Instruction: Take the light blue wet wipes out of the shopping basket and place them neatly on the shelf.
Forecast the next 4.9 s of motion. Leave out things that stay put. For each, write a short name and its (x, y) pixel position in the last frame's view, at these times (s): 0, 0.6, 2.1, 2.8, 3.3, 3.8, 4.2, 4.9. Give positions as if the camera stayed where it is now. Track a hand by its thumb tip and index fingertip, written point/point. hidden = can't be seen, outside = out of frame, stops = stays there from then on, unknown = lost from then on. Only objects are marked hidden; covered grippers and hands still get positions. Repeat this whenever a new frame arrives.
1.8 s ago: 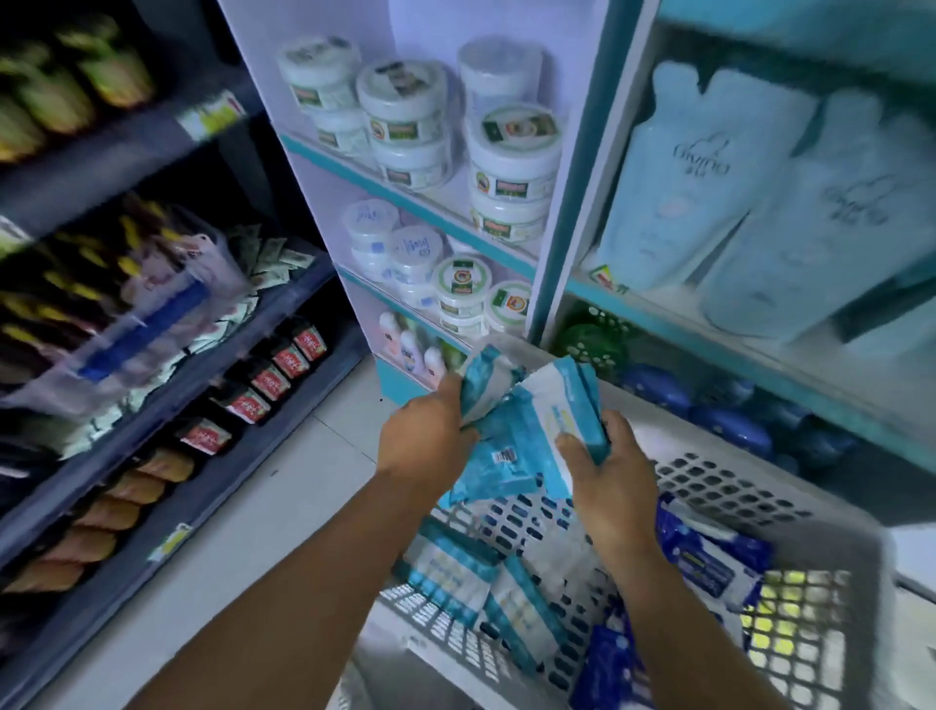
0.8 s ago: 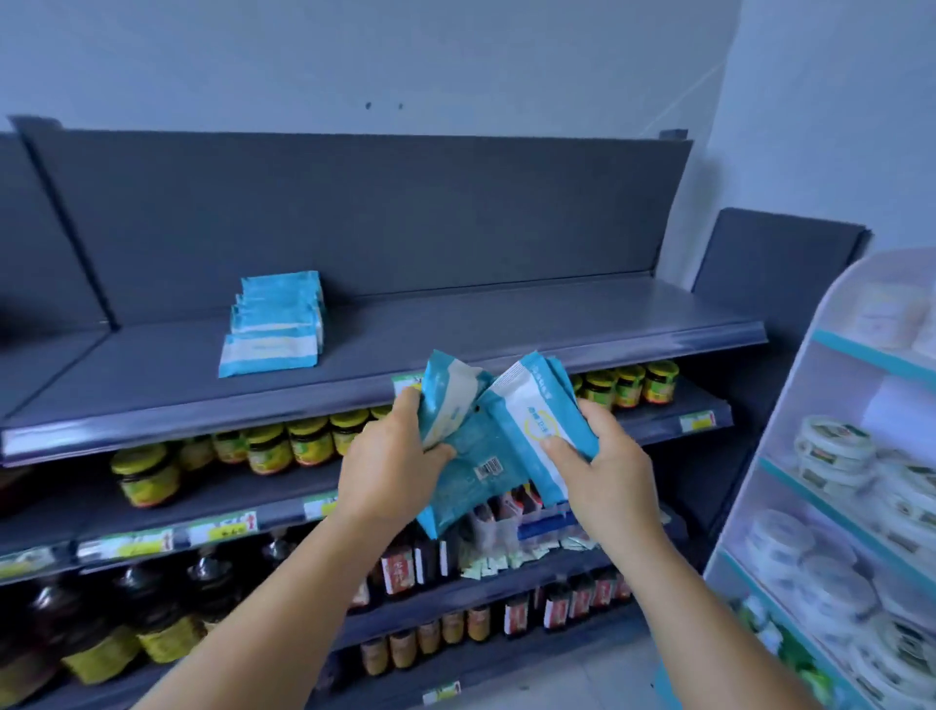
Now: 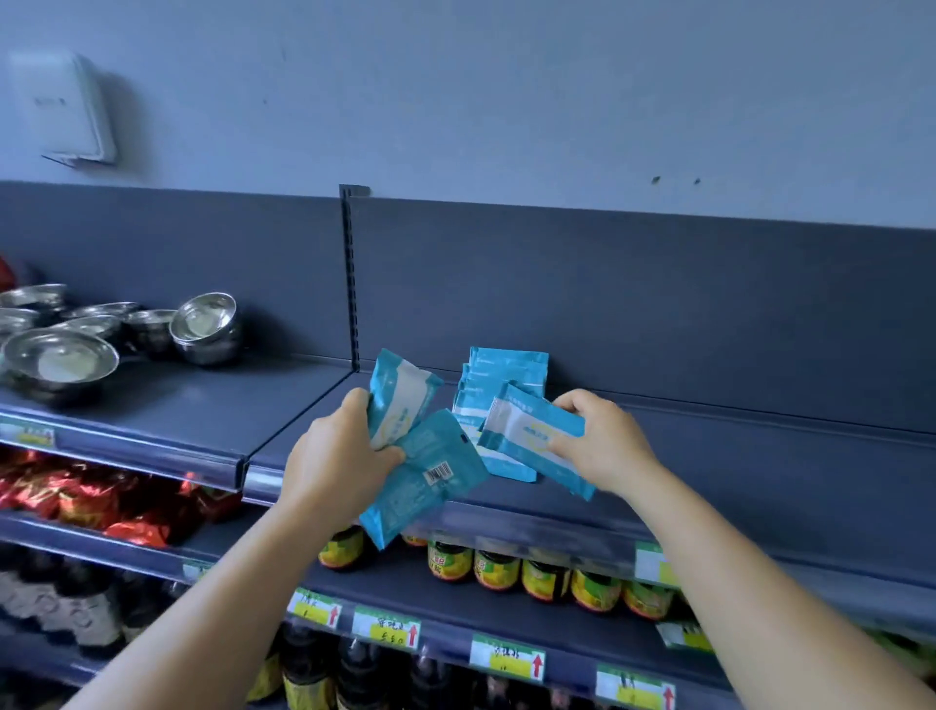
bunch of light blue wet wipe packs: (414, 447) (421, 432) (510, 444) (502, 469) (507, 460) (511, 459) (492, 455) (492, 455)
light blue wet wipe pack: (534, 436) (493, 437) (479, 470) hidden hidden hidden hidden hidden
left hand: (398, 442)/(366, 424) (387, 419)/(366, 400) (448, 438)/(460, 430) (468, 471)/(463, 440) (467, 462)/(458, 421) (474, 461)/(473, 396) (534, 492)/(544, 425) outside
right hand: (550, 440)/(548, 417) (484, 411)/(495, 389) (534, 449)/(519, 445) (514, 463)/(516, 434) (515, 478)/(530, 425) (518, 480)/(535, 434) (546, 500)/(585, 445) outside

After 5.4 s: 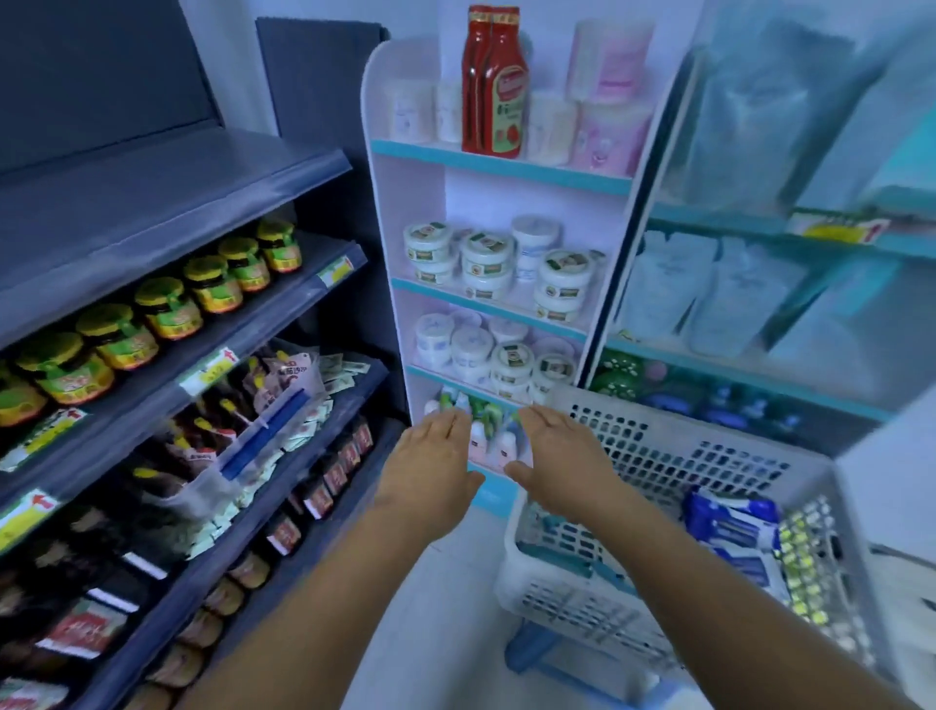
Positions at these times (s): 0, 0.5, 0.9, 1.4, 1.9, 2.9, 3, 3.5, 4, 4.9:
light blue wet wipe pack: (553, 558) (553, 558) (553, 558) (553, 558) (576, 583) (577, 543) (579, 537) (579, 491) (571, 502) (570, 499)
light blue wet wipe pack: (611, 577) (611, 577) (611, 577) (611, 577) (608, 600) (617, 542) (618, 540) (608, 509) (602, 495) (577, 479)
left hand: (488, 459)/(470, 397) (592, 472)/(587, 422) (599, 503)/(600, 461) (570, 581)/(580, 526) (552, 566)/(572, 538) (553, 540)/(550, 523) (558, 535)/(554, 520) (574, 501)/(564, 495) (563, 515)/(551, 507) (559, 518)/(545, 505)
right hand: (501, 456)/(520, 406) (620, 481)/(644, 443) (631, 514)/(647, 482) (620, 571)/(616, 528) (621, 594)/(611, 568) (628, 544)/(626, 539) (629, 543)/(626, 540) (609, 510)/(610, 507) (607, 496)/(602, 489) (587, 502)/(589, 480)

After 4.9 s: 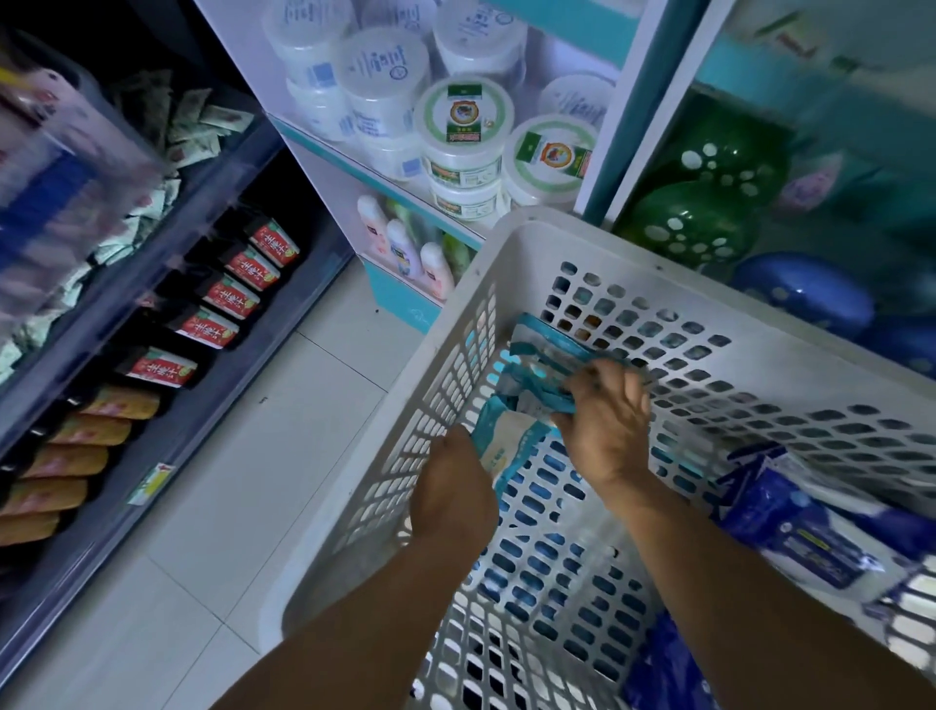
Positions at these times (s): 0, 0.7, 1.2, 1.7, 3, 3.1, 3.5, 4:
light blue wet wipe pack: (507, 444) (509, 435) (516, 434) (533, 441) hidden hidden hidden hidden
light blue wet wipe pack: (548, 388) (553, 381) (563, 385) (585, 399) hidden hidden hidden hidden
light blue wet wipe pack: (544, 369) (551, 369) (567, 373) (594, 389) hidden hidden hidden hidden
light blue wet wipe pack: (556, 344) (556, 344) (559, 351) (585, 369) hidden hidden hidden hidden
left hand: (480, 469)/(465, 437) (484, 455)/(469, 432) (498, 454)/(475, 434) (514, 467)/(493, 442) unknown
right hand: (557, 424)/(572, 389) (575, 416)/(585, 366) (579, 411)/(603, 369) (604, 415)/(622, 397) unknown

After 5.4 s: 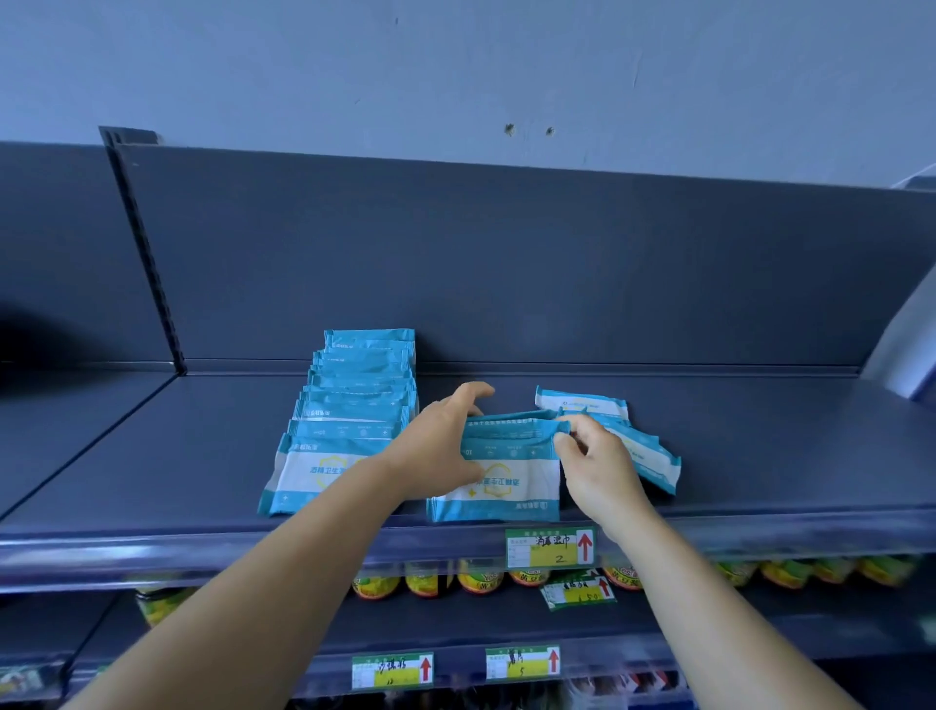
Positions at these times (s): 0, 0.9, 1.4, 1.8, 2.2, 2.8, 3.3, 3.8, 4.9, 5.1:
light blue wet wipe pack: (494, 471) (486, 461) (462, 466) (505, 453) (415, 445) (345, 445) (354, 459) (360, 448) (344, 439) (344, 439)
light blue wet wipe pack: (632, 451) (557, 439) (534, 464) (516, 471) (420, 451) (344, 457) (355, 479) (360, 480) (340, 480) (340, 480)
light blue wet wipe pack: (641, 457) (641, 457) (641, 457) (641, 457) (641, 457) (641, 457) (641, 457) (641, 457) (582, 437) (596, 444)
left hand: (484, 469)/(493, 387) (468, 434)/(472, 415) (473, 425)/(489, 415) (489, 463)/(503, 417) (388, 442)/(384, 385) (314, 445)/(297, 390) (339, 497)/(309, 394) (337, 499)/(308, 396) (582, 447)/(554, 400) (594, 429)/(553, 402)
right hand: (560, 433)/(558, 450) (590, 464)/(593, 413) (572, 468)/(555, 425) (525, 472)/(568, 396) (434, 449)/(451, 417) (367, 451)/(385, 427) (359, 483)/(400, 411) (371, 394)/(437, 379) (611, 436)/(617, 407) (618, 454)/(641, 419)

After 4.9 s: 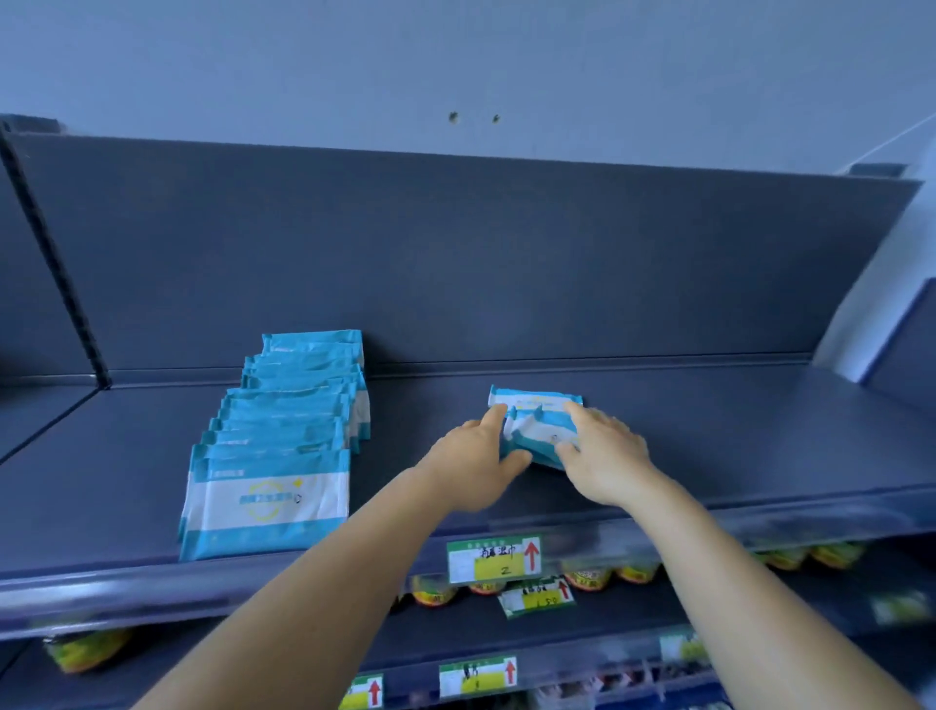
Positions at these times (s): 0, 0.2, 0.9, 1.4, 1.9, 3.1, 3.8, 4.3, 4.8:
light blue wet wipe pack: (540, 436) (555, 442) (540, 410) (535, 422) (537, 425) (271, 496) (283, 502) (279, 500) (248, 511)
light blue wet wipe pack: (535, 403) (535, 403) (542, 376) (535, 383) (529, 390) (258, 459) (277, 467) (276, 460) (255, 468)
left hand: (529, 450)/(502, 401) (544, 429)/(503, 402) (508, 388)/(494, 382) (520, 407)/(488, 366) (518, 408)/(518, 380) (224, 490)/(201, 457) (237, 507)/(215, 420) (246, 518)/(232, 451) (221, 479)/(195, 399)
right hand: (561, 436)/(569, 405) (570, 454)/(595, 416) (561, 405)/(594, 357) (554, 416)/(573, 369) (540, 427)/(542, 382) (264, 507)/(270, 471) (276, 522)/(309, 464) (258, 531)/(331, 432) (238, 497)/(325, 415)

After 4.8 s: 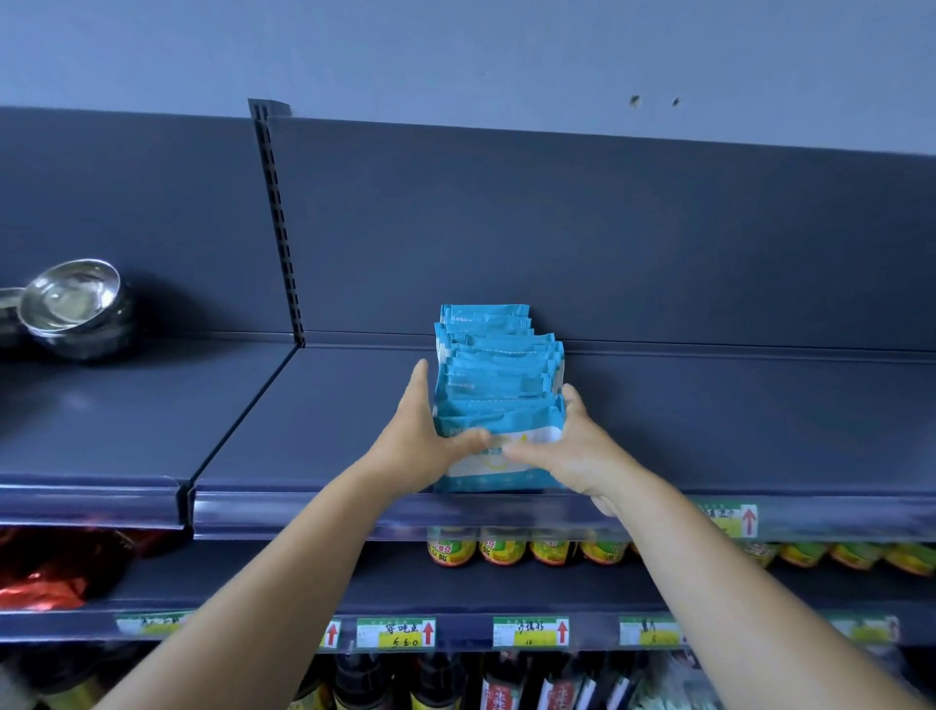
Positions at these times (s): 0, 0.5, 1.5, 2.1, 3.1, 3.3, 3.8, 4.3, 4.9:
left hand: (486, 424)/(449, 354) (464, 356)/(434, 340) (460, 296)/(461, 346) (462, 292)/(444, 336) (458, 436)/(444, 370) (454, 428)/(455, 372) (479, 446)/(499, 377) (499, 464)/(494, 379) (485, 373)/(457, 347)
right hand: (496, 442)/(544, 378) (538, 353)/(578, 332) (523, 303)/(509, 330) (514, 289)/(496, 324) (524, 424)/(546, 364) (525, 436)/(542, 372) (518, 442)/(514, 387) (520, 383)/(541, 354) (527, 331)/(535, 342)

